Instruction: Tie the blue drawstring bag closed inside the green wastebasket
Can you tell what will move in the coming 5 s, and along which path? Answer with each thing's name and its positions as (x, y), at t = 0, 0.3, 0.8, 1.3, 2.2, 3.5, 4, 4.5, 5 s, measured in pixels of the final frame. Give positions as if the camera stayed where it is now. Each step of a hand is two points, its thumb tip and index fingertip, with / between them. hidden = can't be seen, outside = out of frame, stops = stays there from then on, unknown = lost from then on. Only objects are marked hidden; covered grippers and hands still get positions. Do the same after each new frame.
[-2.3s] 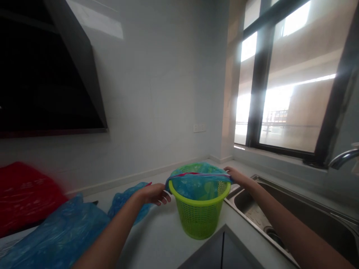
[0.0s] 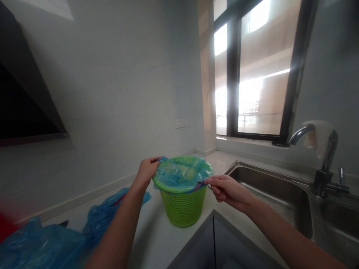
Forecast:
blue drawstring trash bag: (183, 173) (182, 175) (181, 178) (188, 174) (193, 176) (184, 175) stops
green plastic wastebasket: (183, 197) (183, 197) (183, 198) (192, 193) (195, 197) (186, 197) stops
left hand: (161, 163)/(163, 159) (157, 168)/(158, 163) (158, 171)/(158, 175) (166, 169)/(165, 174) (170, 170)/(168, 171) (161, 171)/(160, 169) (162, 170)/(159, 167) (162, 169)/(160, 163) (156, 174)/(157, 174)
right hand: (207, 181)/(208, 187) (207, 166)/(211, 173) (206, 169)/(207, 174) (212, 162)/(213, 166) (217, 159)/(215, 158) (214, 171)/(217, 176) (204, 165)/(213, 172) (200, 173)/(209, 179) (214, 165)/(216, 172)

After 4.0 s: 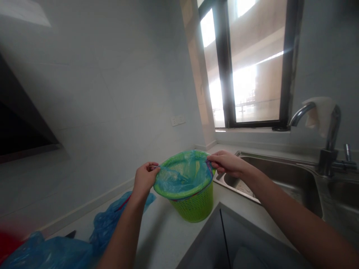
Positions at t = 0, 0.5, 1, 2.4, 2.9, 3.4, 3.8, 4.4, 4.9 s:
left hand: (162, 168)/(159, 166) (162, 168)/(159, 162) (156, 173)/(158, 173) (151, 164)/(153, 171) (148, 163)/(153, 163) (154, 167)/(158, 169) (156, 182)/(155, 186) (156, 164)/(156, 167) (159, 160)/(161, 163)
right hand: (204, 158)/(214, 164) (201, 167)/(210, 171) (215, 157)/(218, 164) (201, 157)/(202, 163) (203, 153)/(206, 160) (204, 152)/(209, 159) (207, 155)/(207, 159) (209, 152)/(212, 156) (212, 145)/(213, 147)

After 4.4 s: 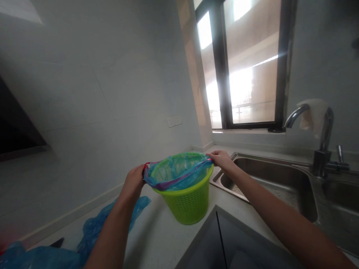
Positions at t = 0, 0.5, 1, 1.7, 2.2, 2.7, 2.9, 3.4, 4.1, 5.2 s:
blue drawstring trash bag: (178, 173) (182, 175) (181, 177) (189, 176) (187, 172) (180, 170) (179, 170) (180, 166) (185, 161) (178, 165)
green plastic wastebasket: (186, 196) (188, 197) (189, 200) (192, 201) (188, 201) stops
right hand: (206, 154)/(208, 158) (208, 147)/(209, 148) (203, 151)/(203, 150) (205, 154)/(205, 157) (207, 146)/(205, 147) (209, 146)/(206, 142) (213, 164)/(202, 164) (214, 143)/(210, 147) (224, 119)/(226, 130) (215, 129)/(217, 130)

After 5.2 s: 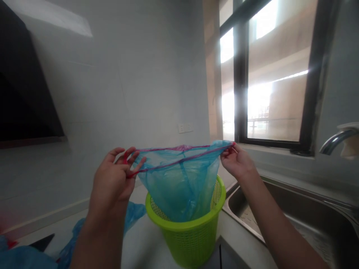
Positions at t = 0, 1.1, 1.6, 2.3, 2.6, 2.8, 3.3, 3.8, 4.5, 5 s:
blue drawstring trash bag: (183, 179) (187, 178) (184, 177) (178, 191) (177, 193) (176, 192) (172, 192) (169, 192) (169, 192) (172, 191)
left hand: (135, 169)/(123, 152) (138, 165)/(129, 152) (134, 169)/(118, 147) (132, 166)/(120, 150) (129, 166)/(113, 155) (118, 170)/(98, 160) (107, 173)/(84, 164) (104, 176)/(80, 164) (109, 175)/(83, 164) (110, 175)/(86, 163)
right hand: (231, 143)/(233, 144) (236, 145)/(240, 142) (230, 144)/(234, 145) (210, 155)/(210, 150) (205, 166)/(207, 159) (209, 162)/(210, 157) (205, 165)/(203, 160) (200, 163)/(204, 162) (200, 167)/(202, 160) (202, 160)/(202, 156)

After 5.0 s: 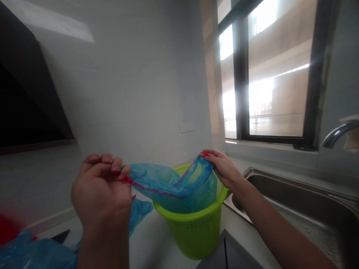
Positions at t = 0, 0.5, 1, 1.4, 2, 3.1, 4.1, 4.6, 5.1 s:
blue drawstring trash bag: (177, 185) (189, 175) (188, 178) (192, 177) (186, 177) (185, 175) (190, 182) stops
left hand: (120, 171)/(98, 161) (123, 164)/(123, 156) (141, 161)/(137, 157) (156, 166)/(145, 169) (139, 154)/(136, 145) (132, 163)/(120, 153) (147, 156)/(135, 164) (138, 149)/(139, 148) (134, 147)/(134, 148)
right hand: (204, 156)/(204, 153) (231, 145)/(235, 139) (228, 147)/(235, 139) (238, 145)/(244, 142) (223, 147)/(224, 136) (226, 143)/(235, 129) (226, 138)/(228, 135) (224, 141)/(229, 143) (230, 141)/(233, 155)

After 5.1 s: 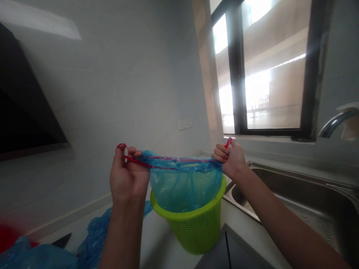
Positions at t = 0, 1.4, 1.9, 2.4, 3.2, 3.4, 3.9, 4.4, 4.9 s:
blue drawstring trash bag: (186, 180) (193, 198) (193, 198) (199, 195) (193, 195) (191, 193) (187, 185) (188, 181) (191, 190)
left hand: (127, 147)/(127, 149) (191, 162)/(188, 159) (183, 157)/(181, 152) (195, 167)/(192, 169) (181, 161)/(184, 158) (183, 162)/(187, 162) (172, 154)/(170, 151) (147, 151)/(139, 150) (182, 158)/(175, 148)
right hand: (227, 136)/(230, 150) (183, 160)/(188, 174) (183, 160)/(194, 176) (186, 154)/(187, 161) (194, 163)/(189, 167) (193, 160)/(185, 164) (193, 157)/(198, 169) (215, 146)/(218, 154) (196, 155)/(199, 151)

